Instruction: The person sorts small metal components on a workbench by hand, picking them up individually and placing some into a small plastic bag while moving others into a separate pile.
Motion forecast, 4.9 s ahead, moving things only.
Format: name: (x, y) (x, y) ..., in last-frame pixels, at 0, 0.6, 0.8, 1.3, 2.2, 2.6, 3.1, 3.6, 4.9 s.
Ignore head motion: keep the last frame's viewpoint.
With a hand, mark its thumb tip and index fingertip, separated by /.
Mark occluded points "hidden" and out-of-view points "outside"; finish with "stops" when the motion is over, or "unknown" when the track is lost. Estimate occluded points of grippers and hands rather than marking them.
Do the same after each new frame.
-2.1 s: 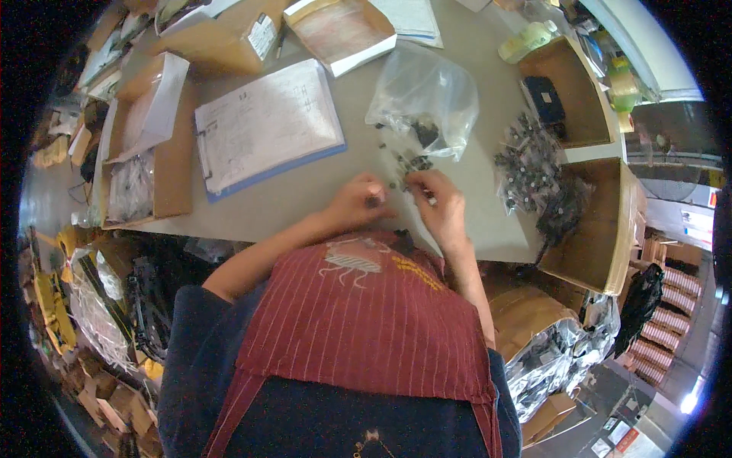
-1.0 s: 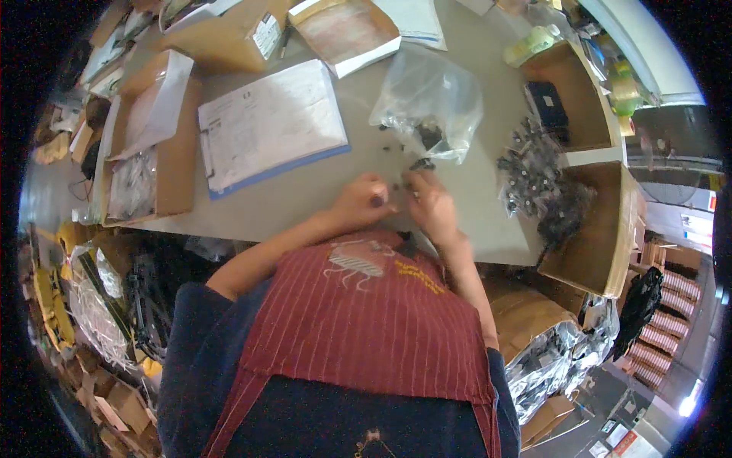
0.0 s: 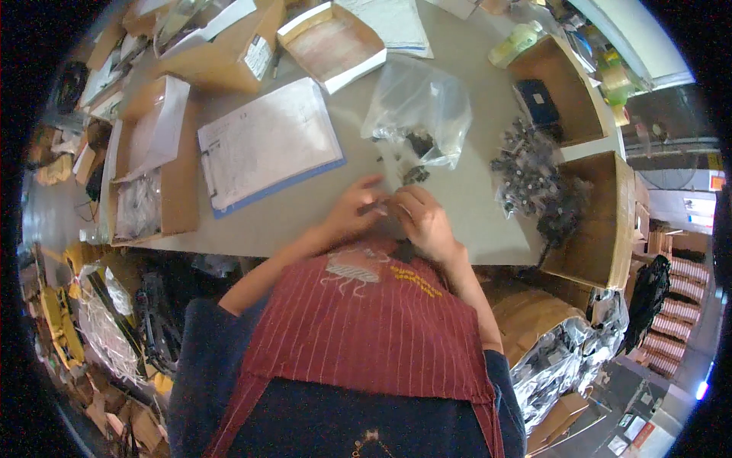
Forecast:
small clear plastic bag: hidden hidden hidden hidden (395, 132) (414, 146) (385, 204) (371, 209) (380, 198)
left hand: (384, 214)/(387, 199) (374, 204)/(371, 199) (382, 193)/(380, 187) (336, 65)/(336, 59) (383, 112)/(382, 112) (334, 57)/(323, 41) (381, 200)/(381, 198) (372, 199)/(366, 203) (389, 208)/(372, 208)
right hand: (398, 211)/(395, 203) (387, 209)/(390, 202) (391, 208)/(395, 203) (494, 196)/(486, 199) (406, 145)/(407, 141) (416, 156)/(413, 152) (399, 203)/(398, 194) (434, 188)/(435, 167) (427, 207)/(427, 199)

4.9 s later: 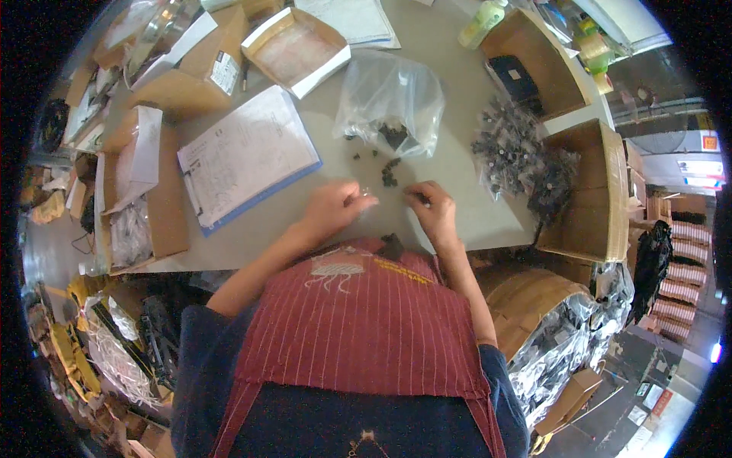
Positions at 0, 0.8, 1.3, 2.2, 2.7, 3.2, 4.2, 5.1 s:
left hand: (371, 204)/(355, 207) (373, 212)/(375, 196) (374, 207)/(367, 195) (380, 208)/(368, 198) (382, 208)/(368, 198) (379, 208)/(367, 197) (382, 206)/(366, 200) (366, 199)/(370, 185)
right hand: (411, 198)/(410, 190) (405, 217)/(384, 205) (400, 195)/(393, 180) (389, 197)/(388, 187) (404, 182)/(404, 173) (383, 197)/(380, 185) (390, 178)/(385, 169) (383, 196)/(386, 189)

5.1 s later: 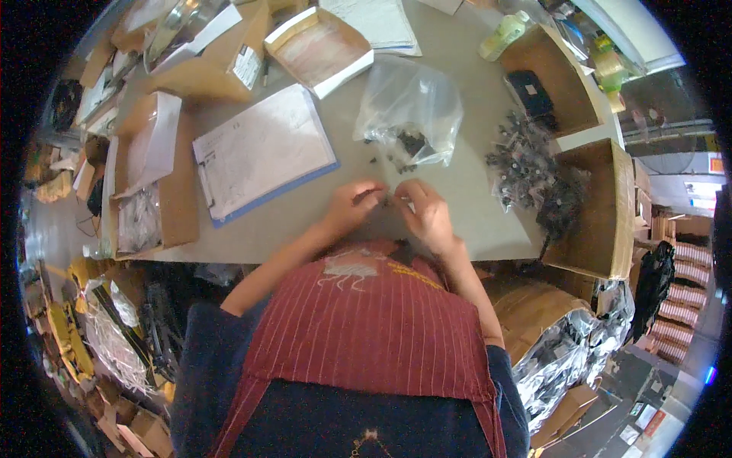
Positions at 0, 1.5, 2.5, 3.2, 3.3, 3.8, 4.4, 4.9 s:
small clear plastic bag: hidden (325, 60) (377, 194) (388, 197) (377, 197) (382, 196) (374, 197) (366, 198)
left hand: (380, 203)/(385, 190) (324, 59)/(318, 60) (373, 187)/(371, 190) (383, 196)/(368, 194) (385, 200)/(369, 193) (385, 206)/(379, 194) (377, 207)/(375, 189) (378, 202)/(371, 197)
right hand: (398, 201)/(401, 195) (437, 193)/(435, 191) (385, 210)/(384, 206) (399, 205)/(398, 190) (412, 201)/(407, 181) (413, 208)/(401, 192) (394, 212)/(384, 202) (398, 148)/(400, 137)

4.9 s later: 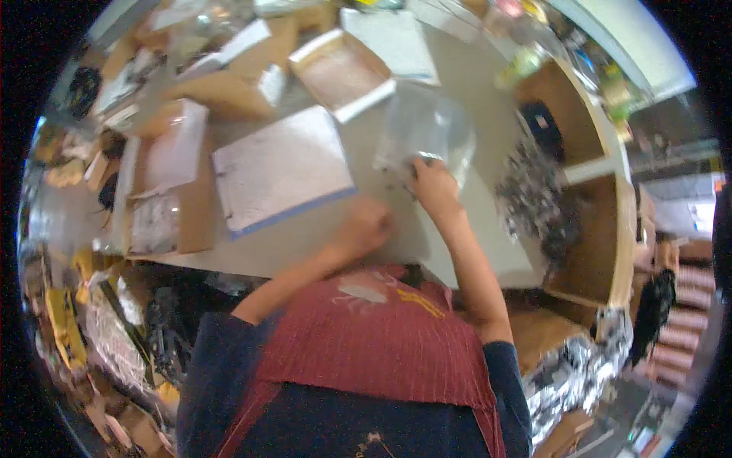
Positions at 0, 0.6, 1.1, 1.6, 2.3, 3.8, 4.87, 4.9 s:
small clear plastic bag: (383, 223) (404, 218) (381, 222) (387, 226) (385, 222) stops
left hand: (394, 228)/(388, 223) (412, 225)/(405, 220) (391, 226)/(384, 223) (395, 229)/(391, 226) (399, 234)/(390, 223) (396, 224)/(385, 221) stops
right hand: (417, 178)/(419, 167) (432, 182)/(431, 180) (434, 213)/(432, 207) (441, 262)/(437, 242) (440, 221)/(442, 211) (416, 225)/(412, 218) (414, 209)/(414, 199) (420, 210)/(421, 200)

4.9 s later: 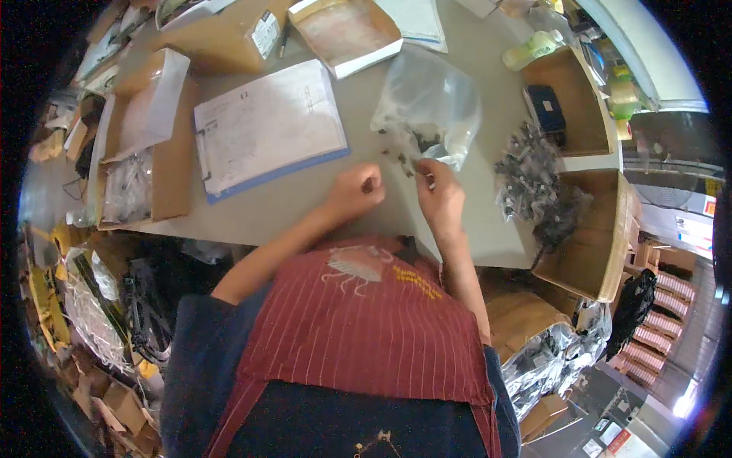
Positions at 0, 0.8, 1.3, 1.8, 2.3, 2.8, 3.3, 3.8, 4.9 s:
small clear plastic bag: (369, 184) (370, 185) (372, 186) (374, 184) (374, 183) (373, 191) (415, 177) hidden hidden
small clear plastic bag: hidden hidden hidden hidden hidden hidden hidden (342, 39) (365, 189)
left hand: (381, 191)/(373, 185) (389, 189)/(374, 187) (388, 191)/(374, 187) (383, 194)/(377, 182) (382, 193)/(385, 179) (372, 193)/(370, 184) (399, 166)/(400, 161) (345, 51)/(344, 42) (370, 184)/(365, 185)
right hand: (413, 177)/(415, 166) (434, 188)/(434, 177) (433, 186)/(432, 175) (388, 194)/(384, 182) (397, 197)/(395, 183) (387, 196)/(388, 189) (420, 190)/(421, 184) (464, 188)/(461, 185) (424, 182)/(427, 158)

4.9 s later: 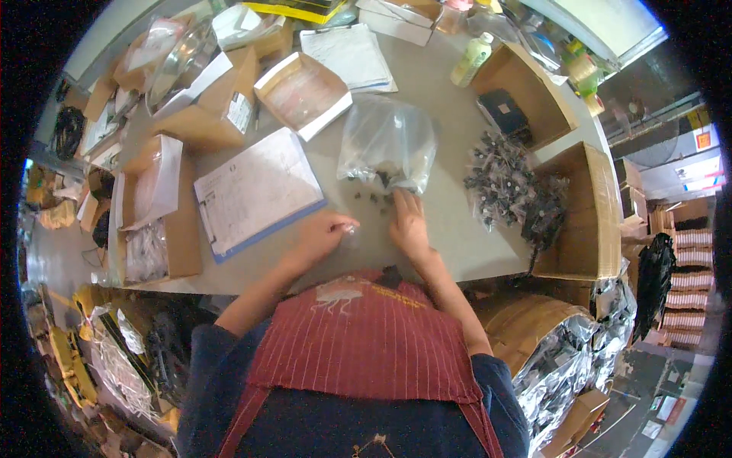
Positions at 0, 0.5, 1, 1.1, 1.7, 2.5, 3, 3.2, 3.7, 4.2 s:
small clear plastic bag: (348, 230) (351, 236) (368, 234) (363, 229) (363, 228) (362, 228) stops
left hand: (350, 225)/(347, 227) (362, 237)/(352, 238) (370, 242)/(365, 229) (366, 239)/(367, 222) (373, 233)/(361, 229) (371, 232)/(363, 229) (370, 230)/(361, 228) stops
right hand: (400, 213)/(397, 191) (403, 225)/(399, 205) (389, 249)/(369, 235) (389, 250)/(368, 235) (394, 217)/(395, 209) (388, 224)/(386, 213) (399, 206)/(398, 189) (392, 208)/(395, 193) (383, 214)/(383, 205) (383, 204)/(380, 191)

